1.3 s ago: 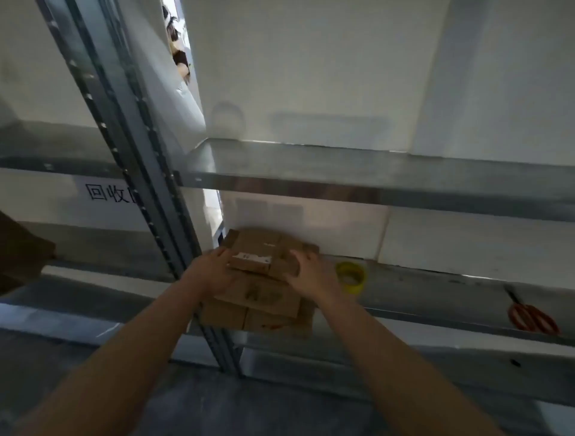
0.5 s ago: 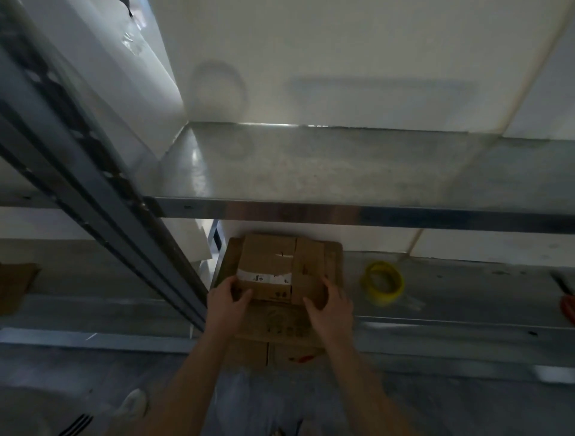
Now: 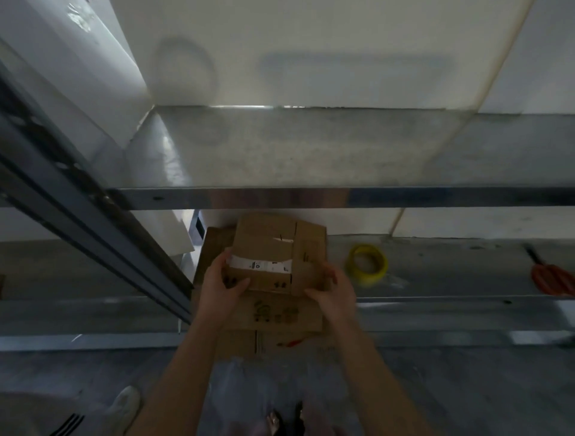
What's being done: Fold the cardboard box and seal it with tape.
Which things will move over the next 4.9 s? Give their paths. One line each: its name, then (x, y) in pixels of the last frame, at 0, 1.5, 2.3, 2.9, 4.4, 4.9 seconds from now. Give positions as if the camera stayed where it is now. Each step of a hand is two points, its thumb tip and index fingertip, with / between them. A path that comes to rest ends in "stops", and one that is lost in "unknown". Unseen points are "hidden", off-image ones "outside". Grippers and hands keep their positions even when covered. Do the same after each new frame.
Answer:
small cardboard box: (277, 255) (483, 256) (502, 264) (502, 266) (486, 275) (486, 275)
left hand: (248, 279)/(231, 250) (478, 277)/(456, 251) (475, 267)/(455, 237) (491, 269)/(479, 244) (474, 274)/(441, 253) (380, 291)/(374, 263)
right hand: (303, 291)/(320, 263) (500, 280)/(507, 243) (515, 264)/(525, 238) (508, 265)/(505, 239) (496, 266)/(484, 243) (400, 292)/(400, 273)

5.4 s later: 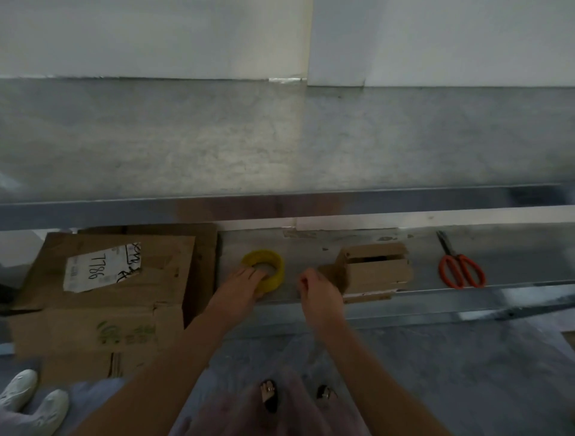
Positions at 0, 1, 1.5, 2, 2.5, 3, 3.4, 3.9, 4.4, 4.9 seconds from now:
small cardboard box: (373, 271) (373, 271) (373, 271) (373, 271) (373, 271) (373, 271) (385, 273) (379, 274) (379, 275) (376, 279)
yellow tape roll: (263, 271) (346, 272) (348, 256) (345, 256) (342, 271) (346, 266) (344, 265) (347, 268) (346, 270) (339, 277)
left hand: (264, 289)/(269, 270) (364, 270)/(359, 249) (363, 261)/(357, 242) (360, 265)/(352, 246) (357, 276)/(350, 260) (359, 273)/(355, 254) (358, 274)/(351, 260) (359, 275)/(353, 260) (360, 278)/(354, 263) (350, 280)/(346, 266)
right hand: (301, 281)/(303, 282) (409, 250)/(419, 237) (427, 248)/(447, 240) (423, 254)/(442, 246) (412, 261)/(429, 254) (423, 254)/(434, 251) (421, 250)/(436, 249) (406, 254)/(413, 252) (397, 282)/(395, 245) (396, 282)/(390, 244)

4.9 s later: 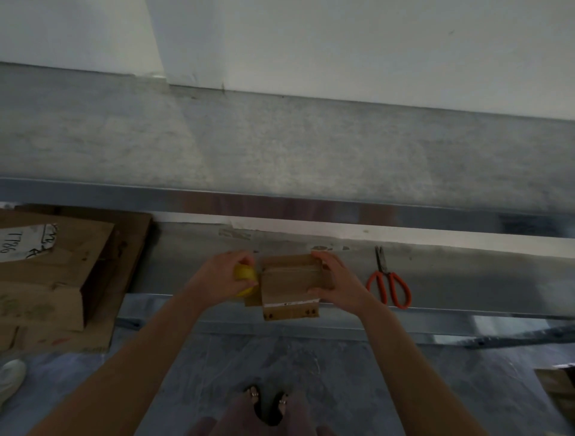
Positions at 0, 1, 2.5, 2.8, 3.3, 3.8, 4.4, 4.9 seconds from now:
yellow tape roll: (244, 279) (224, 279) (232, 277) (231, 279) (222, 280) (212, 284) stops
red-handled scissors: (386, 282) (386, 282) (387, 278) (388, 277) (305, 323) (243, 336) (242, 335) (243, 324)
left hand: (255, 284)/(253, 269) (241, 277)/(242, 257) (239, 277)/(240, 265) (239, 272)/(243, 267) (240, 269)/(240, 268) (236, 268)/(237, 269) stops
right hand: (307, 291)/(311, 253) (306, 288)/(311, 252) (384, 291)/(399, 283) (390, 285)/(396, 286) (302, 333)/(318, 329) (242, 333)/(251, 338) (241, 327)/(253, 333) (247, 314)/(252, 324)

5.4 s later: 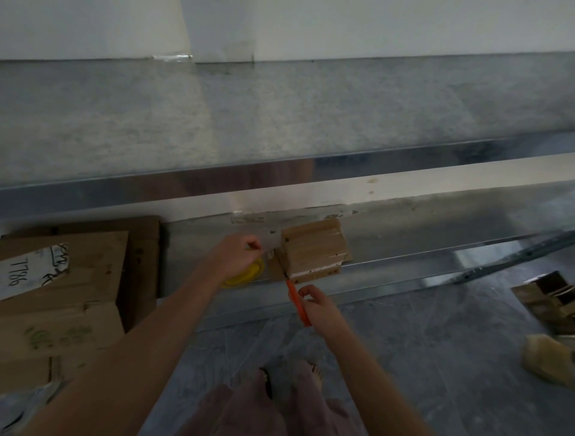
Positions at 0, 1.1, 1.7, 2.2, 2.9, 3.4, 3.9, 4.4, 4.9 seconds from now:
yellow tape roll: (243, 270) (248, 266) (251, 279) (250, 280) (243, 275) (247, 262) (223, 261) (213, 265) (213, 264)
red-handled scissors: (295, 294) (336, 302) (376, 239) (363, 227) (374, 238) stops
left hand: (263, 250)/(263, 253) (264, 251)/(265, 251) (267, 256)/(269, 255) (265, 255)/(267, 256) (258, 254)/(257, 255) (260, 244)/(256, 248) (232, 246)/(229, 249) (228, 282)/(232, 282) (236, 289)/(245, 278)
right hand: (291, 289)/(294, 299) (332, 306)/(343, 293) (379, 244)/(394, 242) (364, 233)/(368, 219) (283, 261)/(288, 242) (284, 258)/(278, 244) stops

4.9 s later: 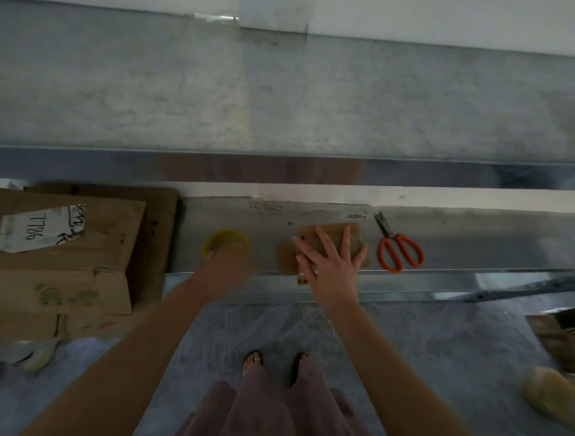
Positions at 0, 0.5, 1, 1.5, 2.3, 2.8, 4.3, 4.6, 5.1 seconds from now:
left hand: (245, 277)/(256, 267) (257, 276)/(251, 279) (259, 270)/(255, 279) (254, 278)/(258, 265) (267, 271)/(262, 235) (306, 263)/(295, 236) (314, 271)/(314, 235) (316, 275)/(314, 232) (238, 286)/(229, 263)
right hand: (301, 256)/(297, 236) (300, 255)/(296, 237) (300, 255)/(296, 235) (300, 256)/(296, 235) (300, 255)/(298, 233) (347, 250)/(354, 230) (340, 267)/(346, 243) (338, 257)/(344, 229) (258, 281)/(261, 250)

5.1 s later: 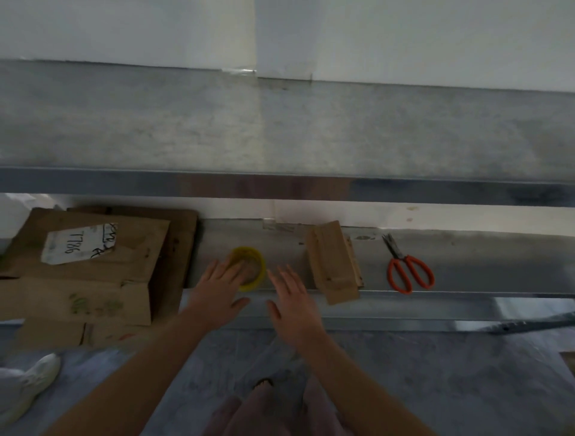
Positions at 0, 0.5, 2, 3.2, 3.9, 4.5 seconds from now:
yellow tape roll: (244, 268) (245, 268) (287, 285) (301, 285) (304, 283) (299, 275)
left hand: (250, 300)/(243, 280) (237, 304)/(250, 280) (306, 295)/(297, 274) (323, 285)/(313, 261) (330, 287)/(318, 256) (314, 282)/(310, 267)
right hand: (269, 296)/(273, 267) (263, 284)/(267, 285) (360, 279)/(366, 286) (352, 268)/(355, 268) (352, 264)/(346, 245) (339, 264)/(343, 242)

